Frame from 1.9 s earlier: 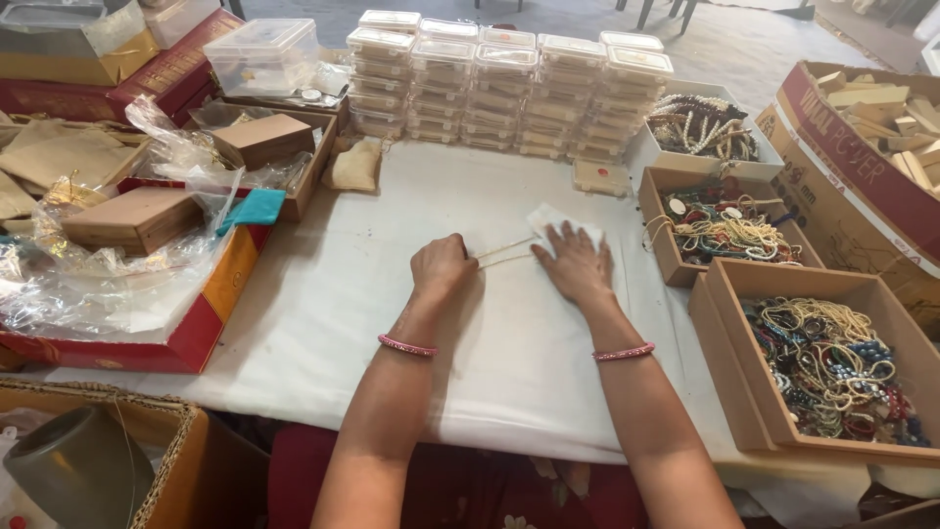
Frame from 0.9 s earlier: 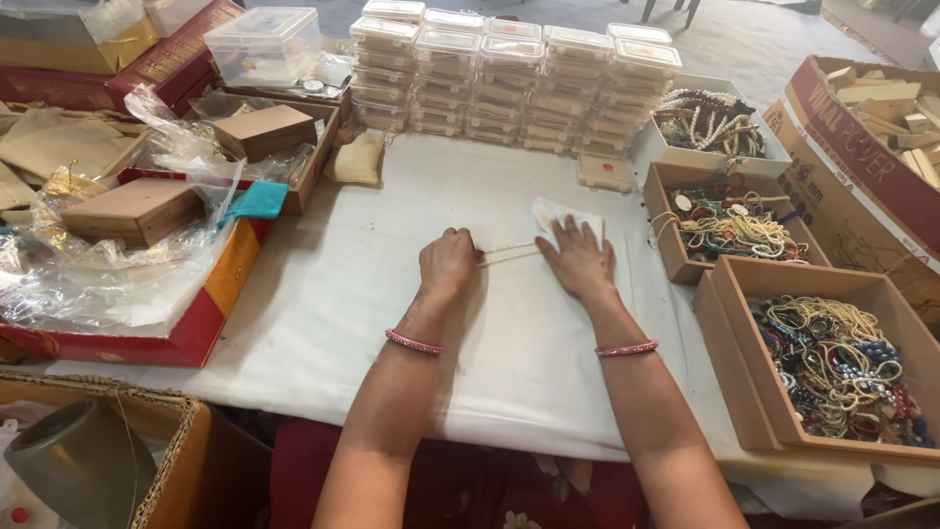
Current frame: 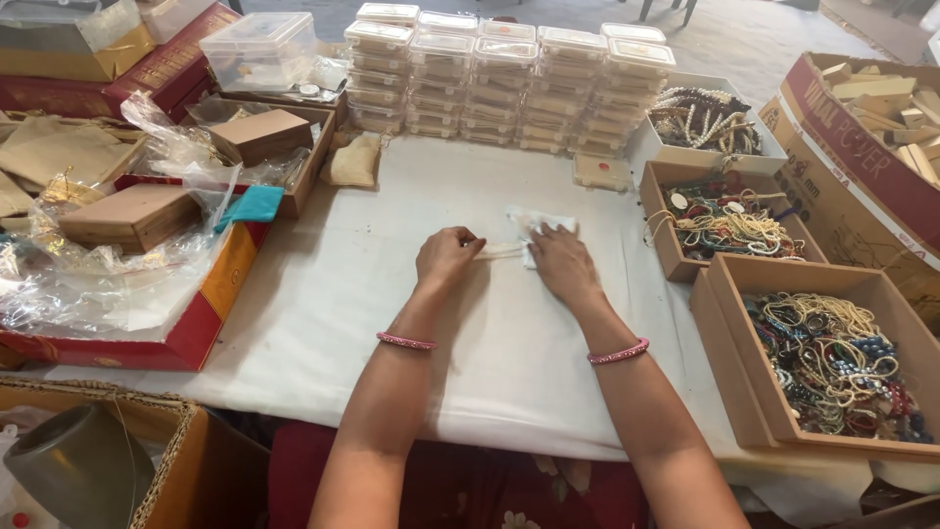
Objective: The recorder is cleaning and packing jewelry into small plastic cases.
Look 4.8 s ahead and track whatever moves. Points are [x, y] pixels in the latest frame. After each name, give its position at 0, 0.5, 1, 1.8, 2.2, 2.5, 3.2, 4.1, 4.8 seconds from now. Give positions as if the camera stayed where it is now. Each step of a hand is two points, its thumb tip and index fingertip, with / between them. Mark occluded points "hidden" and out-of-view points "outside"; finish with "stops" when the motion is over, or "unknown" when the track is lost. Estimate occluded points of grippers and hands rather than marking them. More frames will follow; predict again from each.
thin cream pearl necklace: [502, 251] [494, 256] [520, 256] [516, 264] [509, 234] [520, 254] hidden [524, 261] [522, 273]
white wiping cloth: [540, 229] [480, 213] [522, 222] [507, 224] [544, 210] [506, 225] [523, 223] stops
left hand: [484, 242]/[475, 243] [484, 226]/[490, 227] [508, 233]/[513, 233] [509, 240]/[506, 229] [472, 222]/[462, 218] [512, 242]/[511, 239] [504, 228]/[502, 214] [519, 246]/[523, 238] [522, 244]/[519, 230]
right hand: [530, 246]/[531, 231] [510, 234]/[514, 202] [539, 236]/[531, 213] [545, 234]/[528, 210] [560, 224]/[557, 199] [541, 232]/[525, 208] [554, 225]/[546, 201] [549, 230]/[534, 209] [553, 229]/[540, 205]

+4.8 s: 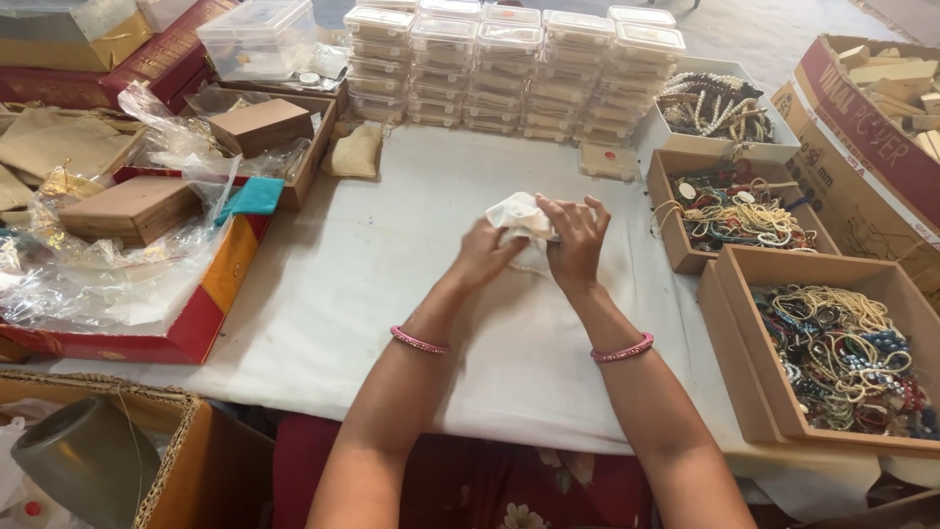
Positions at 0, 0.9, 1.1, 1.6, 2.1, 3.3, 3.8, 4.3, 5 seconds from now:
thin cream pearl necklace: [524, 264] [527, 254] [487, 214] [508, 236] [551, 232] [504, 253] [508, 241] [470, 252] [564, 235]
white wiping cloth: [520, 216] [516, 222] [525, 212] [598, 193] [481, 220] [540, 204] [571, 214] [492, 232] [499, 226]
left hand: [524, 235]/[522, 220] [518, 237]/[523, 218] [466, 199]/[476, 207] [450, 230]/[443, 230] [445, 239]/[437, 229] [452, 233]/[453, 229] [440, 237]/[440, 229] [452, 239]/[443, 230] [473, 246]/[454, 240]
right hand: [556, 219]/[542, 195] [547, 222]/[534, 201] [556, 221]/[545, 198] [588, 213]/[604, 182] [485, 257]/[485, 233] [545, 232]/[539, 220] [576, 239]/[558, 222] [480, 266]/[482, 235] [482, 262]/[486, 225]

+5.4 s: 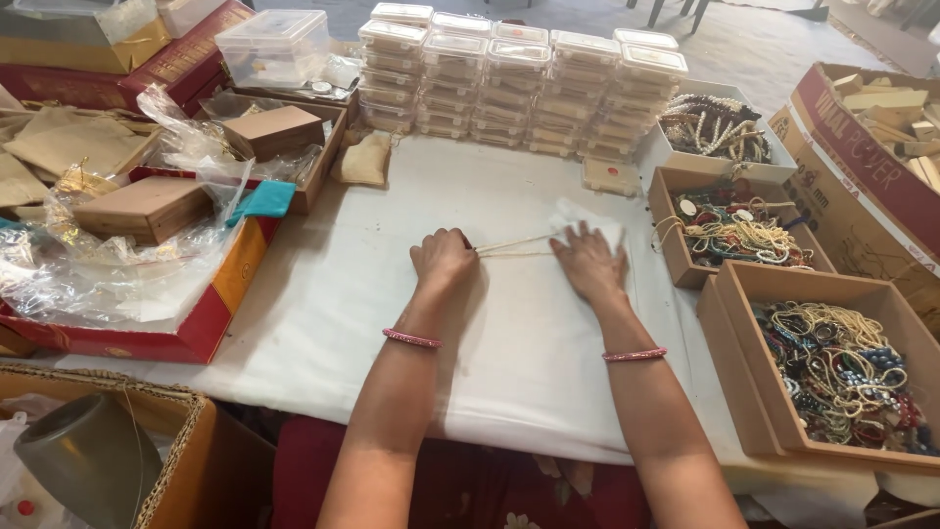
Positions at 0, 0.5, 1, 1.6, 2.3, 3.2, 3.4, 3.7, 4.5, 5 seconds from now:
thin cream pearl necklace: [514, 247] [573, 247] [524, 255] [495, 238] [497, 243] [505, 246] [518, 245] [504, 231] [505, 248] [504, 242]
white wiping cloth: [585, 226] [514, 234] [608, 241] stops
left hand: [468, 253]/[466, 250] [477, 252]/[469, 247] [491, 239]/[485, 239] [489, 206]/[508, 219] [492, 230]/[505, 214] [503, 250]/[498, 243] [513, 247]/[519, 256] [505, 241]/[514, 223] [506, 259]/[512, 253] [506, 248]/[506, 246]
right hand: [548, 246]/[560, 228] [496, 271]/[504, 239] [558, 239]/[581, 213] [508, 254]/[518, 249] [505, 261]/[509, 251] [520, 253]/[525, 247] [525, 247]/[537, 246] [510, 259]/[519, 250] [512, 264]/[504, 235] [513, 253]/[512, 230]

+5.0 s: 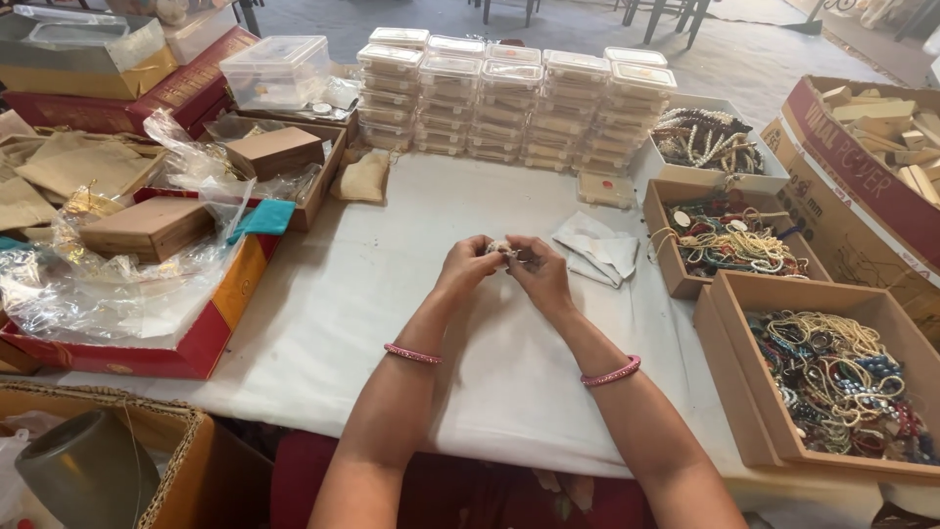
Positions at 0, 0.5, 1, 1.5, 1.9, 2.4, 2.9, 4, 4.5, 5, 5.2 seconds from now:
thin cream pearl necklace: [501, 248] [500, 252] [495, 252] [514, 257] [507, 257] [517, 252] [513, 263] stops
left hand: [503, 254]/[503, 252] [501, 258]/[503, 259] [497, 255]/[498, 256] [509, 265]/[507, 258] [508, 262]/[502, 247] [515, 269]/[514, 217] [334, 197]/[335, 190] [152, 270]/[161, 253] [177, 268]/[183, 267] [188, 280]/[196, 270] [180, 275]/[183, 264]

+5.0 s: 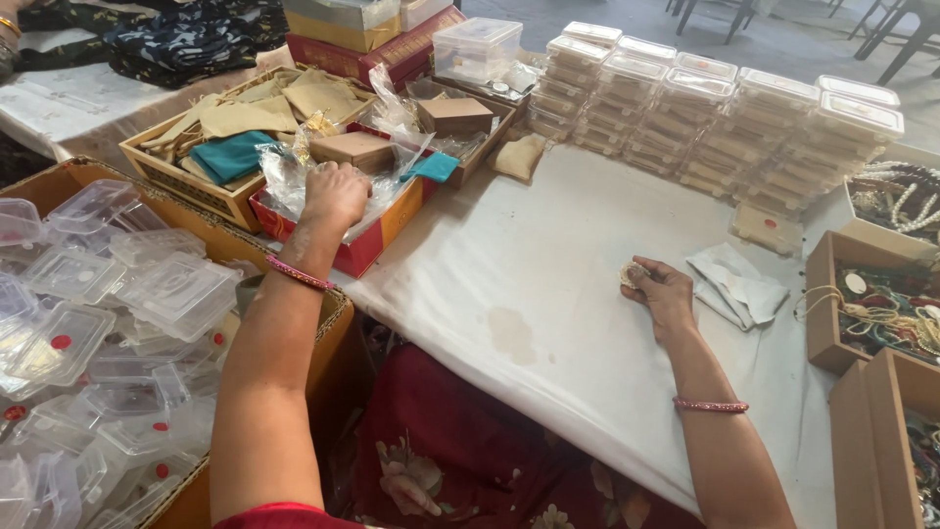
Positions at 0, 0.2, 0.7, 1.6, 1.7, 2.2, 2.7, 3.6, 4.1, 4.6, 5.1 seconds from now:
small clear plastic pouch: hidden hidden hidden hidden hidden [402, 180] [484, 177] [618, 256] [618, 254] [629, 246] [622, 237]
left hand: [358, 198]/[365, 193] [354, 193]/[358, 185] [357, 176]/[362, 173] [392, 175]/[389, 174] [391, 178]/[384, 179] [412, 178]/[389, 165] [488, 185]/[485, 176] [624, 257]/[618, 228] [621, 256]/[618, 219] [635, 261]/[626, 252] [626, 255]/[624, 256]

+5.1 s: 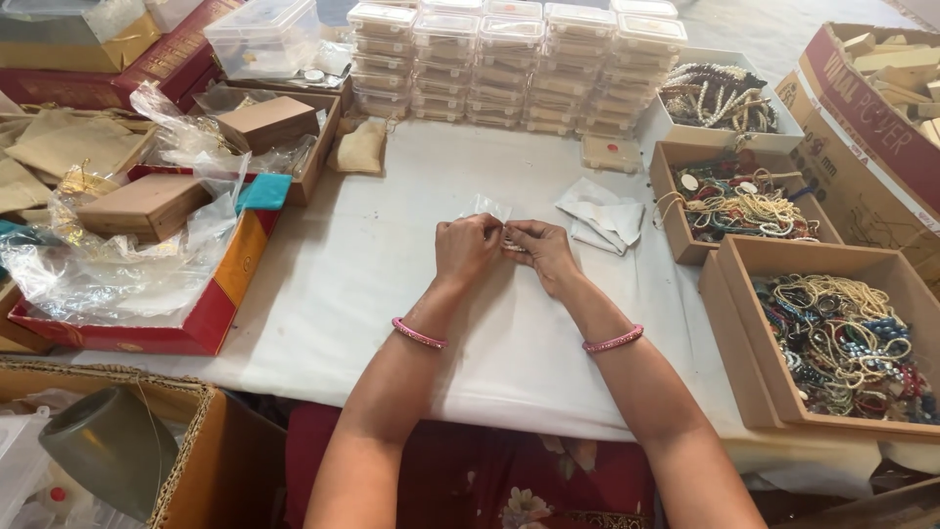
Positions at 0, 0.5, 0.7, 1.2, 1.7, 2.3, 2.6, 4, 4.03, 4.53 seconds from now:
thin cream pearl necklace: [513, 244] [511, 245] [510, 245] [519, 242] [521, 233] [512, 239] [499, 238] [500, 242] [500, 242] [494, 233]
small clear plastic pouch: [491, 212] [497, 210] [495, 209] [502, 227] [499, 234] [495, 239] [496, 239] [498, 244] [498, 244] [493, 232]
left hand: [500, 228]/[499, 229] [497, 224]/[495, 214] [502, 229]/[498, 215] [515, 253]/[514, 202] [510, 258]/[500, 215] [508, 246]/[500, 218] [496, 239]/[496, 216] [494, 250]/[498, 223] [494, 250]/[497, 222] [502, 232]/[495, 210]
right hand: [511, 229]/[504, 228] [509, 230]/[502, 230] [510, 231]/[503, 232] [514, 231]/[508, 232] [515, 220]/[513, 214] [492, 232]/[503, 228] [502, 228]/[505, 224] [497, 233]/[503, 228] [497, 234]/[502, 228] [499, 225]/[503, 217]

